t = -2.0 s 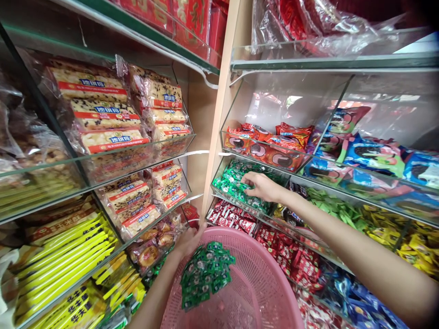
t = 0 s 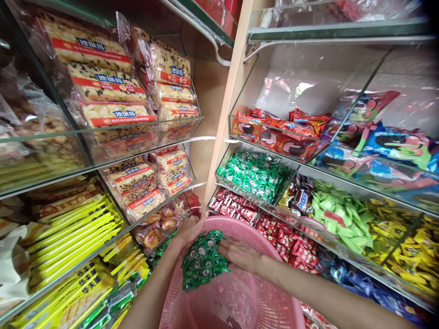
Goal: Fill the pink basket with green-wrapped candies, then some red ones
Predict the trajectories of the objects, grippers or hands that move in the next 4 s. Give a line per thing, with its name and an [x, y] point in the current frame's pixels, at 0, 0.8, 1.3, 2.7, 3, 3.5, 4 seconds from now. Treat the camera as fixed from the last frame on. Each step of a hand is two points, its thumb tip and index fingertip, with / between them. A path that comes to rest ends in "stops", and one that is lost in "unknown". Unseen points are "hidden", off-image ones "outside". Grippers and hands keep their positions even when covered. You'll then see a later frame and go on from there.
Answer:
pink plastic basket: [230, 279] [230, 279] [231, 278] [232, 274] [232, 270] [230, 266] [229, 264]
right hand: [229, 268]/[221, 254] [225, 277]/[222, 252] [216, 283]/[219, 254] [232, 183]/[232, 180] [223, 171]/[227, 165] [225, 178]/[224, 166] [227, 174]/[227, 171]

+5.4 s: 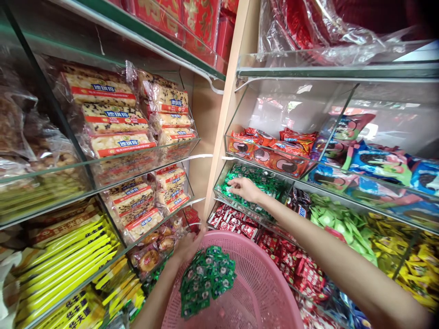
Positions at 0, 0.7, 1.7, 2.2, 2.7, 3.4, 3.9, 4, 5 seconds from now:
pink plastic basket: [232, 288] [232, 288] [232, 291] [232, 301] [233, 302] [233, 301] [234, 297] [234, 297] [231, 289]
green-wrapped candy: [228, 187] [228, 185] [228, 188] [221, 229] [218, 259] [220, 260] hidden hidden hidden
right hand: [229, 191]/[227, 187] [227, 188]/[226, 182] [229, 191]/[227, 188] [227, 232]/[220, 229] [225, 265]/[221, 269] [229, 282]/[222, 267] [217, 267]/[217, 250] [213, 239]/[216, 230] [222, 191]/[222, 190]

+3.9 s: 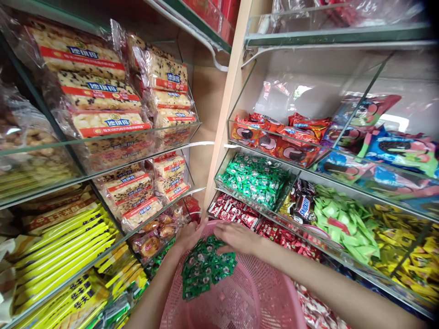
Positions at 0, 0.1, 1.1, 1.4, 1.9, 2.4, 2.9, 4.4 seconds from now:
pink plastic basket: [233, 281] [233, 281] [230, 274] [231, 273] [231, 272] [231, 272] [231, 272] [231, 275]
green-wrapped candy: hidden hidden [222, 177] [225, 172] [240, 183] [242, 183] [238, 182] [238, 184]
right hand: [217, 254]/[217, 238] [213, 228]/[216, 220] [223, 181]/[223, 180] [225, 177]/[227, 173] [237, 191]/[245, 183] [235, 196]/[244, 187] [235, 189]/[243, 188] [238, 192]/[236, 187]

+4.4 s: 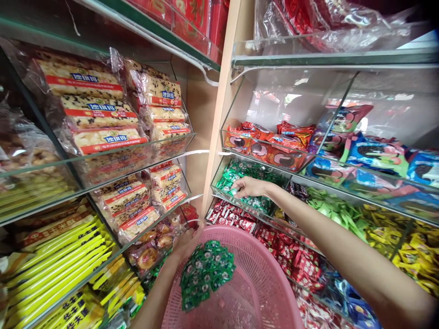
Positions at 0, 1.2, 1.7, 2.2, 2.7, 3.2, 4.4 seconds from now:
green-wrapped candy: [234, 190] [232, 188] [229, 189] [230, 187] [227, 188] [234, 180] [211, 250]
right hand: [234, 198]/[232, 193] [233, 194]/[231, 190] [229, 193]/[231, 191] [230, 190]/[228, 187] [227, 192]/[226, 190] [234, 183]/[233, 181] [213, 260]/[209, 249]

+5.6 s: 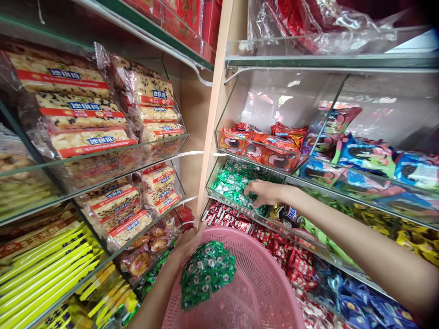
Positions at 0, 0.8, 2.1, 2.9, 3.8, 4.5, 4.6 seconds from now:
pink plastic basket: [233, 286] [231, 286] [232, 287] [230, 290] [230, 295] stops
green-wrapped candy: [249, 197] [245, 198] [243, 194] [242, 198] [217, 251] [218, 255] [219, 256]
right hand: [256, 206]/[246, 196] [256, 211]/[245, 201] [244, 201]/[245, 198] [247, 206]/[244, 202] [226, 252]/[219, 253] [227, 269]/[219, 260] [227, 268]/[220, 259]

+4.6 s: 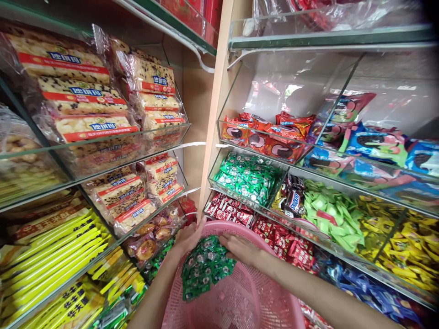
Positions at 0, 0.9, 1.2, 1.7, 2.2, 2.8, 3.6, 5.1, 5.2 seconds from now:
green-wrapped candy: hidden [256, 183] [255, 186] [253, 188] [256, 188] [249, 187] [251, 184] [247, 183] [248, 187]
right hand: [228, 255]/[222, 247] [272, 190]/[258, 190] [272, 194]/[258, 193] [262, 195]/[256, 194] [268, 196]/[261, 194] [252, 195]/[252, 196] [268, 193]/[251, 188] [249, 190]/[251, 185] [249, 195]/[250, 190]

